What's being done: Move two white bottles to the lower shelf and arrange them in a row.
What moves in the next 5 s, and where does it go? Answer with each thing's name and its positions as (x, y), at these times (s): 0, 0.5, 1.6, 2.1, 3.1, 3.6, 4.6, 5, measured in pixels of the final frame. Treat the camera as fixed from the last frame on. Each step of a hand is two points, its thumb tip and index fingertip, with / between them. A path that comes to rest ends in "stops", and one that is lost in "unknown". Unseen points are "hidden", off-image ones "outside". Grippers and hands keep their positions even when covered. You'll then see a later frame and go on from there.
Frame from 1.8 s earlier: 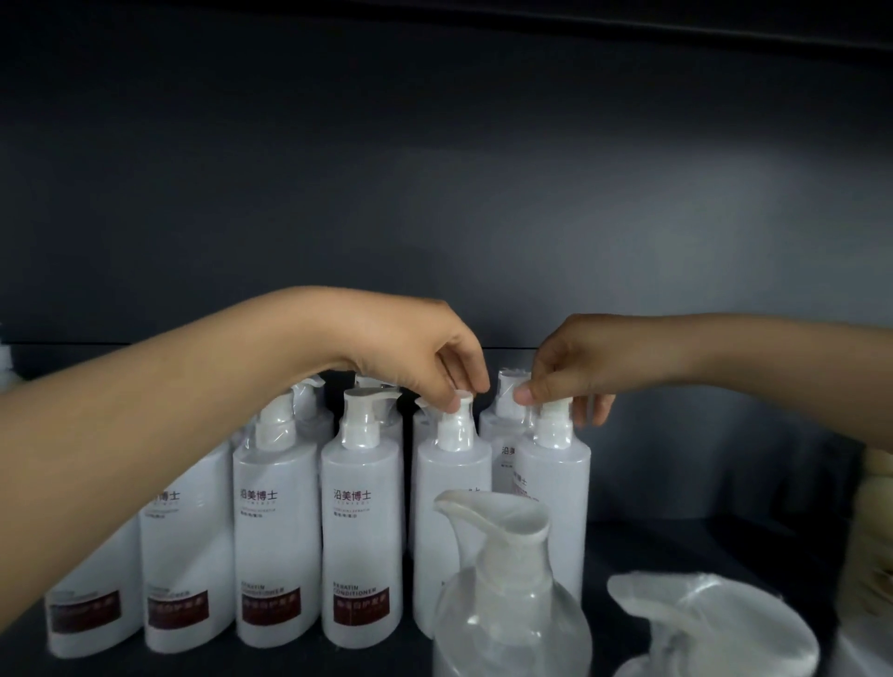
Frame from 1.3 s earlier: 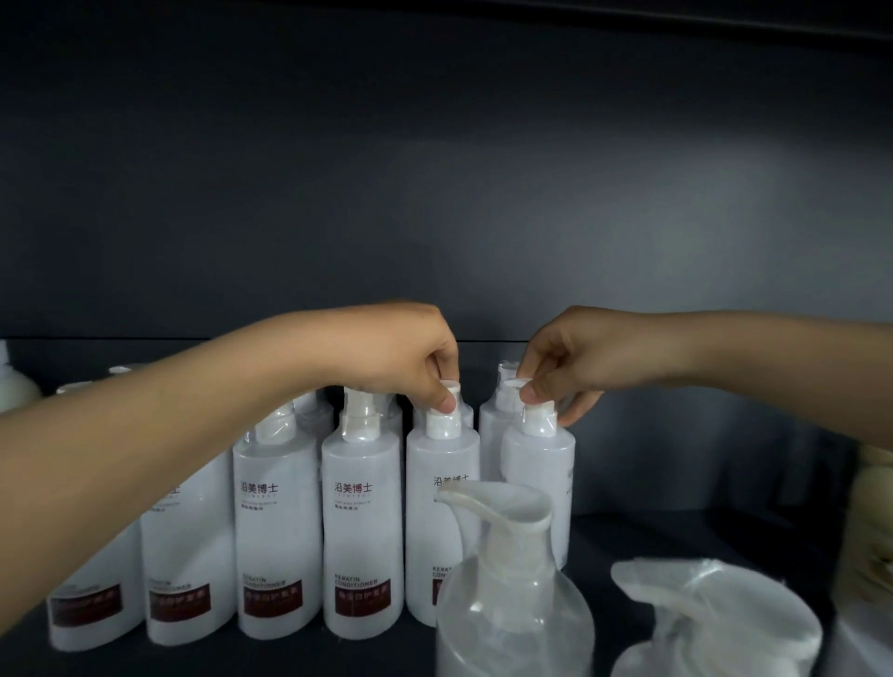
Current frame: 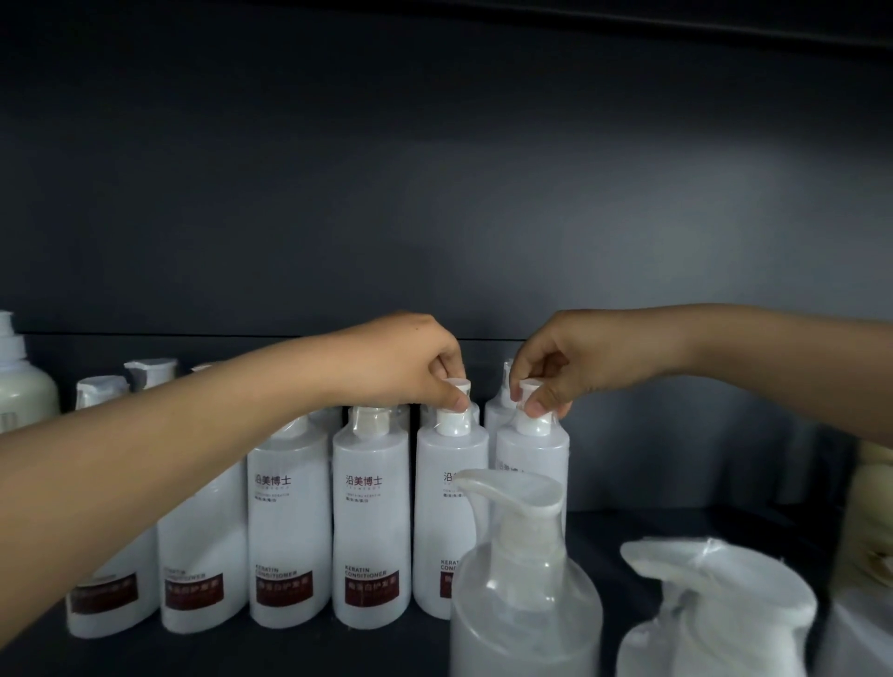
white pump bottle with red label: (533, 468) (539, 472) (540, 474) (524, 495) stops
white pump bottle with red label: (526, 609) (526, 609) (526, 609) (526, 609) (526, 609) (515, 630) (7, 594) (73, 550)
white pump bottle with red label: (719, 637) (719, 637) (719, 637) (719, 637) (719, 637) outside (188, 611) (150, 576)
left hand: (471, 402)/(464, 388) (474, 401)/(460, 392) (478, 394)/(455, 381) (502, 273)/(450, 271) (544, 673)/(450, 576) (582, 632)/(503, 527) outside outside/(2, 478)
right hand: (520, 410)/(511, 402) (523, 418)/(517, 389) (538, 415)/(517, 380) (621, 338)/(612, 286) outside outside (78, 600)/(142, 566) (68, 552)/(75, 594)

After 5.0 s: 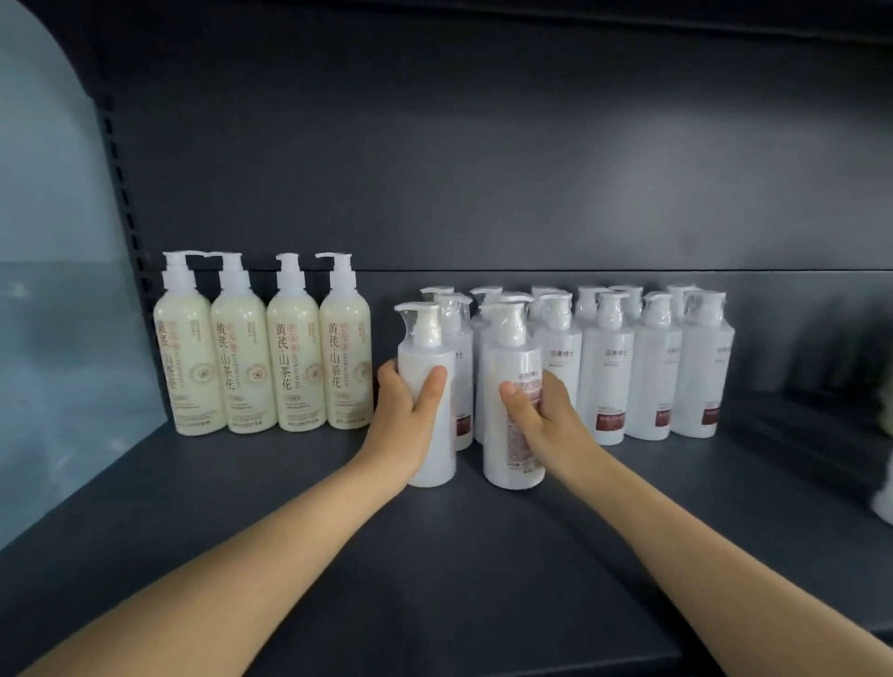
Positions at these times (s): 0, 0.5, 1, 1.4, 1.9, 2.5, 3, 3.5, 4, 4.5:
white pump bottle with red label: (427, 403) (427, 405) (440, 410) (447, 408) (453, 406) (461, 404) (458, 402) (460, 401) (462, 391) (462, 391)
left hand: (435, 362)/(409, 354) (427, 403)/(420, 378) (437, 424)/(441, 402) (455, 427)/(429, 395) (453, 439)/(446, 399) (469, 438)/(441, 392) (463, 441)/(440, 398) (464, 438)/(448, 397) (442, 472)/(413, 459) (779, 498)/(699, 455)
right hand: (502, 381)/(510, 401) (500, 415)/(529, 384) (496, 417)/(525, 379) (503, 414)/(520, 376) (503, 411)/(532, 374) (518, 423)/(532, 385) (511, 428)/(529, 392) (511, 427)/(530, 392) (578, 510)/(579, 452) outside

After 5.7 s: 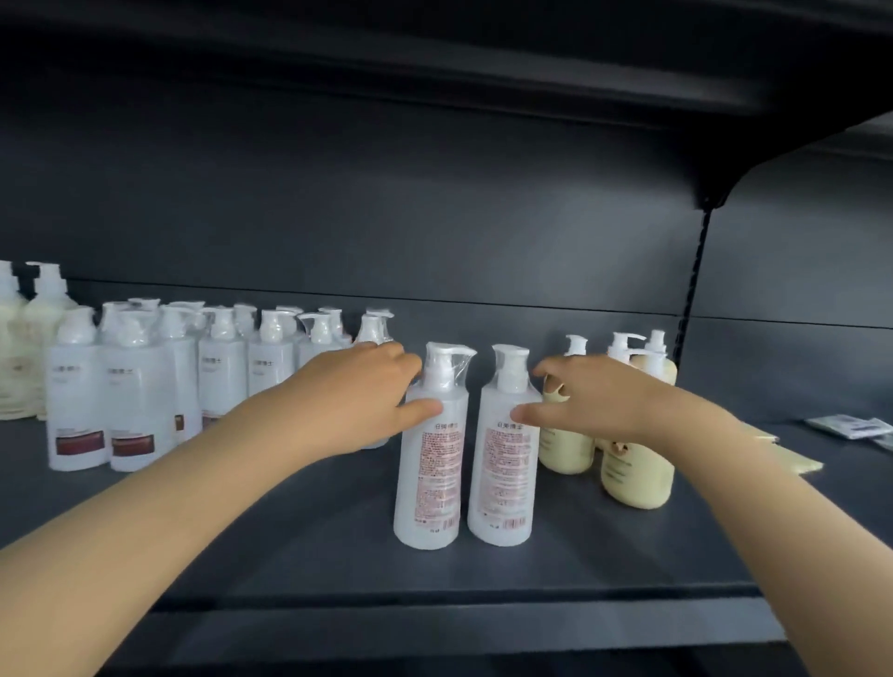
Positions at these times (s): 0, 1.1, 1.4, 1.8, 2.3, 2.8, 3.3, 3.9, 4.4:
white pump bottle with red label: (431, 458) (327, 466) (192, 431) (196, 404) (211, 405) (202, 405) (189, 403) (201, 409) (199, 402)
white pump bottle with red label: (504, 455) (432, 470) (303, 443) (232, 387) (237, 403) (239, 403) (246, 402) stops
left hand: (444, 394)/(417, 374) (333, 399)/(311, 366) (204, 361)/(187, 333) (204, 363)/(190, 333) (216, 341)/(215, 310) (204, 335)/(220, 318) (184, 336)/(224, 324) (209, 336)/(213, 322) (202, 349)/(221, 326)
right hand: (505, 410)/(528, 382) (418, 403)/(419, 379) (286, 383)/(298, 349) (233, 339)/(237, 324) (235, 362)/(243, 345) (234, 364)/(248, 343) (245, 359)/(264, 346) (235, 362)/(265, 360) (236, 365)/(280, 345)

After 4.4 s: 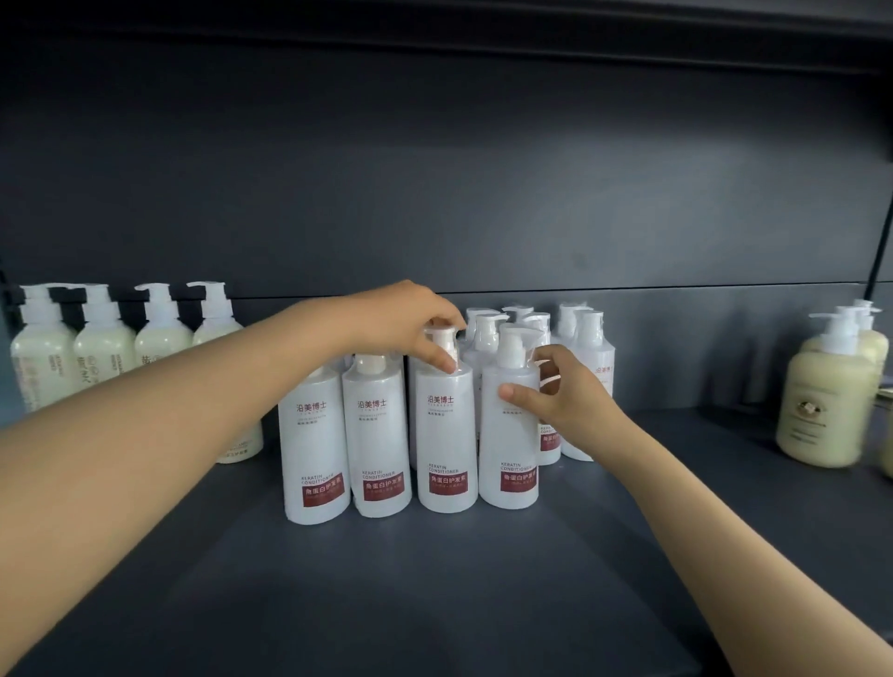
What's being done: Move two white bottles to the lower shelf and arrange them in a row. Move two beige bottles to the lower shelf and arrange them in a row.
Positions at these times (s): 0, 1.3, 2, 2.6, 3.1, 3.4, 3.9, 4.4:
left hand: (459, 368)/(453, 338) (443, 393)/(444, 341) (455, 359)/(438, 317) outside/(821, 639) outside outside (858, 341)/(805, 332) (851, 335)/(852, 350)
right hand: (496, 383)/(521, 354) (506, 421)/(508, 389) (553, 438)/(557, 394) outside outside outside outside outside/(883, 348)

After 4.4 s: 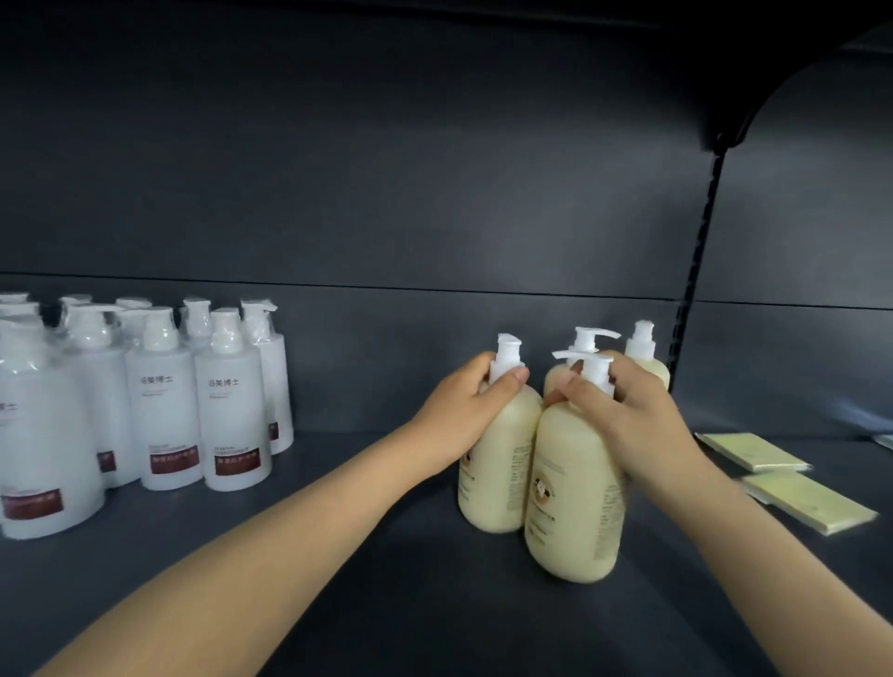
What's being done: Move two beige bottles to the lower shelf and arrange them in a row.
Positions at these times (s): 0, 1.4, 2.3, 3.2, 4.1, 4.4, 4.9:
beige pump bottle: (497, 449) (407, 399) stops
beige pump bottle: (575, 484) (466, 402) stops
left hand: (525, 364)/(521, 385) (408, 392)/(399, 367) (404, 418)/(390, 390) (408, 420)/(387, 403) (519, 492)/(480, 452) (625, 363)/(585, 342) (604, 328)/(587, 302)
right hand: (553, 370)/(558, 385) (436, 387)/(491, 358) (455, 407)/(473, 359) (456, 418)/(480, 368) (783, 562)/(762, 473) (793, 440)/(788, 381) (643, 327)/(654, 298)

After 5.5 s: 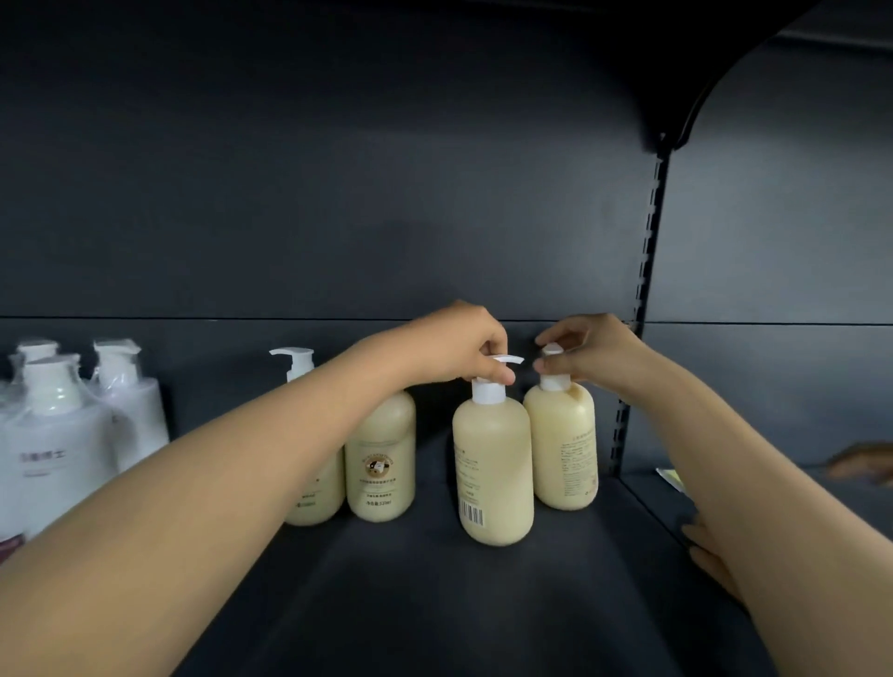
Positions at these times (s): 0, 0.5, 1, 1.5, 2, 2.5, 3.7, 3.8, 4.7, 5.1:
beige pump bottle: (313, 461) (313, 461) (313, 461) (313, 461) (313, 461) (313, 461) (313, 461) (313, 461) (313, 461) (292, 452)
beige pump bottle: (493, 463) (451, 446) (451, 447) (441, 446) (447, 446) (440, 446) stops
beige pump bottle: (562, 438) (521, 441) (519, 441) (508, 442) (515, 442) (508, 443) stops
left hand: (514, 376)/(493, 371) (483, 364)/(465, 357) (489, 402)/(460, 363) (474, 408)/(462, 359) (447, 423)/(472, 345) (466, 416)/(463, 365) (404, 373)/(395, 337) (367, 400)/(355, 368) (195, 438)/(185, 415) (288, 420)/(266, 401)
right hand: (532, 368)/(533, 348) (503, 362)/(523, 333) (497, 403)/(529, 387) (484, 405)/(512, 394) (513, 418)/(513, 385) (497, 429)/(500, 390) (520, 436)/(539, 406) (523, 463)/(543, 423) (326, 408)/(346, 366) (346, 392)/(352, 335)

